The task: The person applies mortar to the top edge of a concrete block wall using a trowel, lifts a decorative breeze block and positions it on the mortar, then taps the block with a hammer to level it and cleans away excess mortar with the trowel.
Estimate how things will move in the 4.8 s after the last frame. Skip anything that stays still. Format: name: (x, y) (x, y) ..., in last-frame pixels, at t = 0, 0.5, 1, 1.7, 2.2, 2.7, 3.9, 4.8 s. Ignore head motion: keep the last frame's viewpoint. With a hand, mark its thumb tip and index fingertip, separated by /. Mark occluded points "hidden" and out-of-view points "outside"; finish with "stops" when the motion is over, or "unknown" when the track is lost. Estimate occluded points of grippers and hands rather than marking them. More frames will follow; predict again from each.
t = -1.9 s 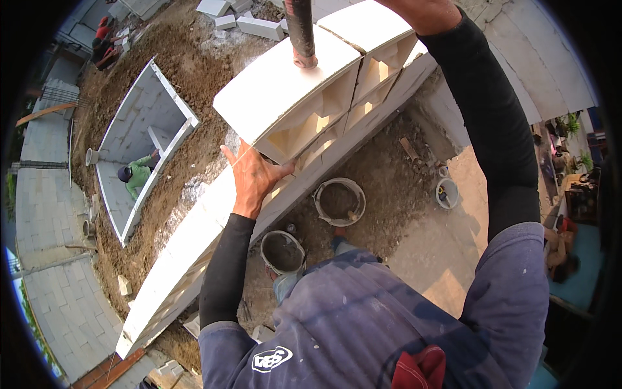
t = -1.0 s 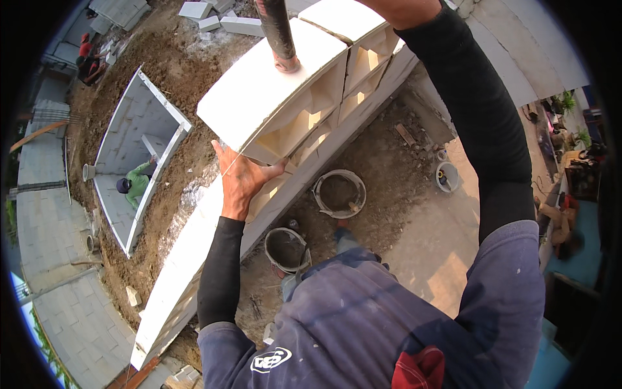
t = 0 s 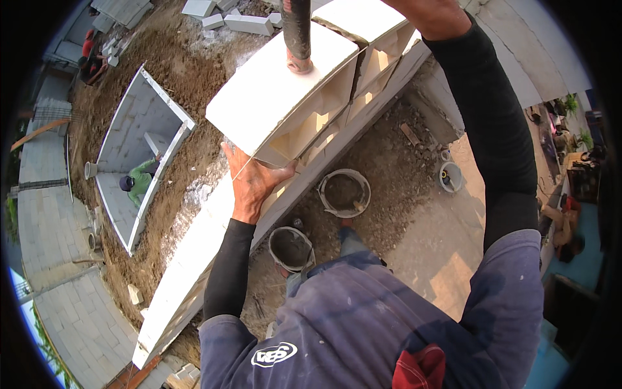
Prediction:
hammer with red and black handle: (296, 27) (289, 17) (258, 10) outside outside (287, 32) outside outside
left hand: (293, 167)/(265, 128) (292, 167)/(263, 127) (293, 162)/(250, 131) (295, 164)/(258, 126) (291, 166)/(266, 125) (294, 163)/(264, 122) (297, 160)/(252, 125) (300, 164)/(254, 122)

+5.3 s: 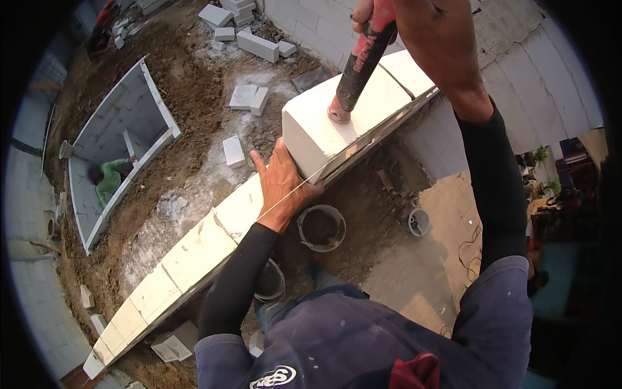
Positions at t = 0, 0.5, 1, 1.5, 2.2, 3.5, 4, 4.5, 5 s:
hammer with red and black handle: (370, 44) (457, 114) (360, 249) (352, 264) (366, 271) (417, 183) (504, 128) (450, 37) (425, 45)
left hand: (319, 184)/(287, 136) (312, 190)/(279, 130) (297, 174)/(278, 117) (296, 184)/(266, 142) (278, 196)/(263, 186) (297, 191)/(281, 171) (304, 193)/(285, 163) (308, 190)/(285, 146) (313, 191)/(283, 145)
right hand: outside (546, 39)/(509, 43) (361, 261)/(368, 250) (351, 271)/(354, 268) (364, 275)/(366, 278) (435, 187)/(430, 183) (550, 138)/(538, 132) outside/(460, 4) outside

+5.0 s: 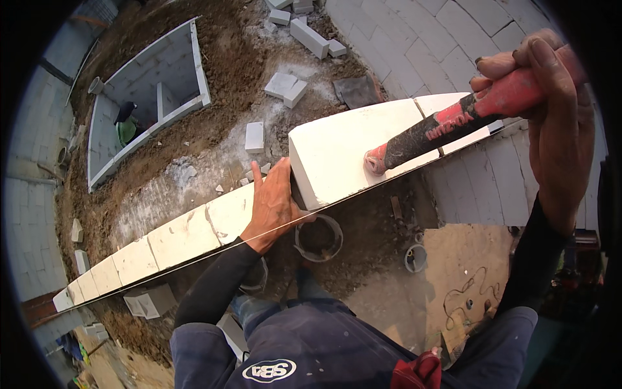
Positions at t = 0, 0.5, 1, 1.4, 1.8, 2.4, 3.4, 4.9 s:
hammer with red and black handle: (476, 109) (479, 110) (469, 94) (552, 130) (456, 214) hidden (426, 261) (455, 128)
left hand: (314, 212)/(296, 159) (314, 212)/(296, 159) (300, 212)/(293, 176) (304, 208)/(296, 186) (297, 210)/(286, 192) (295, 236)/(275, 179) (304, 214)/(286, 181) (247, 228)/(229, 218)
right hand: (543, 42)/(522, 56) (530, 36)/(506, 50) unknown

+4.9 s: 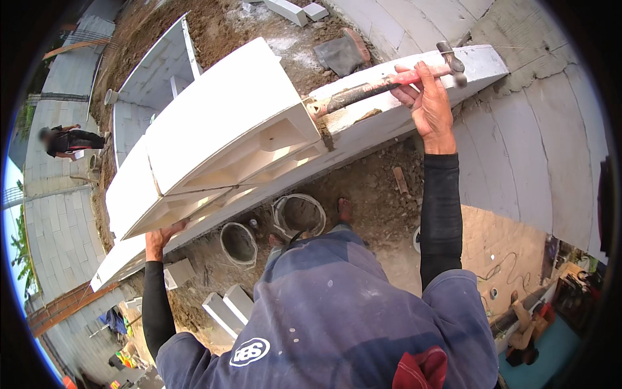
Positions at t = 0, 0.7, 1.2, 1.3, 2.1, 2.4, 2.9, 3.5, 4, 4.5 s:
hammer with red and black handle: (394, 83) (426, 72) (448, 62) (441, 65) (418, 95) (414, 102) (421, 104) (424, 90) (414, 84) (412, 78)
left hand: (182, 225)/(172, 217) (193, 219)/(178, 200) (198, 216)/(180, 192) (198, 216)/(179, 192) (193, 270)/(168, 243) (190, 196)/(158, 117) (182, 192)/(162, 110) (190, 192)/(161, 116) (197, 193)/(162, 111) (191, 196)/(160, 119)
right hand: (424, 64)/(412, 64) (439, 60)/(430, 58) (450, 56)/(442, 52) (444, 58)/(436, 56) (436, 81)/(426, 80) (440, 89)/(430, 86) (447, 94)/(435, 93) (448, 79)/(439, 75) (435, 68)/(424, 68) (433, 62)/(424, 61)

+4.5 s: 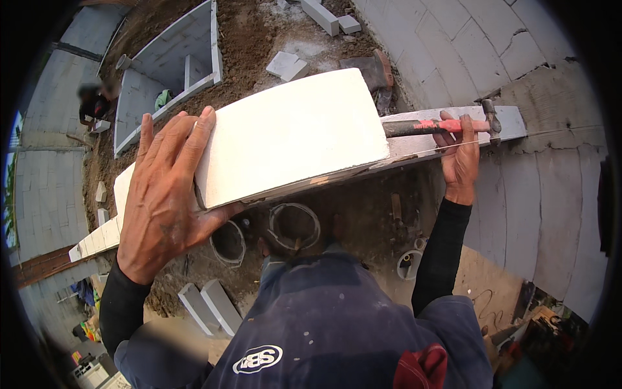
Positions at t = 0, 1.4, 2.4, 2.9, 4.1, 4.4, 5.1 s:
hammer with red and black handle: (444, 126) (477, 129) stops
steel trowel with wooden handle: (296, 242) (296, 242) (306, 241) (307, 245) (294, 194) (280, 194) (234, 206)
left hand: (221, 205)/(204, 113) (237, 263)/(235, 254) (223, 332)/(223, 331) (225, 314)/(223, 312) (186, 216)/(179, 163) (185, 206)/(188, 164) (187, 206)/(187, 168)
right hand: (468, 117)/(458, 112) (478, 178)/(485, 166) (300, 243)/(309, 250) (312, 247)/(319, 247) (285, 219)/(292, 210) (275, 220)/(283, 209) (235, 230)/(242, 221)

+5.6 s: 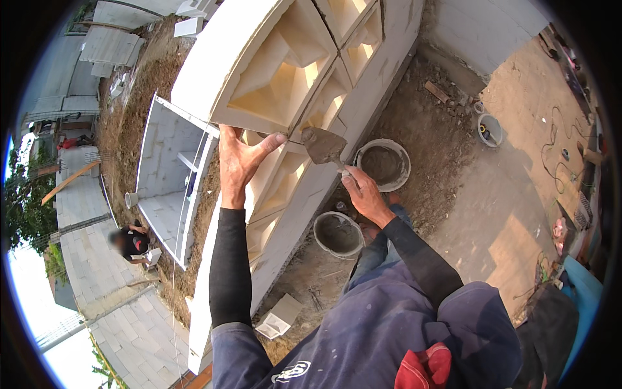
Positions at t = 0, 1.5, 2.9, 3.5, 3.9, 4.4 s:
steel trowel with wooden handle: (327, 149) (271, 161) outside outside (379, 30) (362, 70)
left hand: (286, 138)/(249, 104) (225, 217)/(203, 210) (287, 124)/(215, 103) (278, 133)/(230, 115) (276, 142)/(233, 125) (265, 153)/(238, 141)
right hand: (344, 179)/(344, 169) (299, 192)/(298, 201) outside outside (419, 58)/(414, 51) (390, 89)/(389, 78)

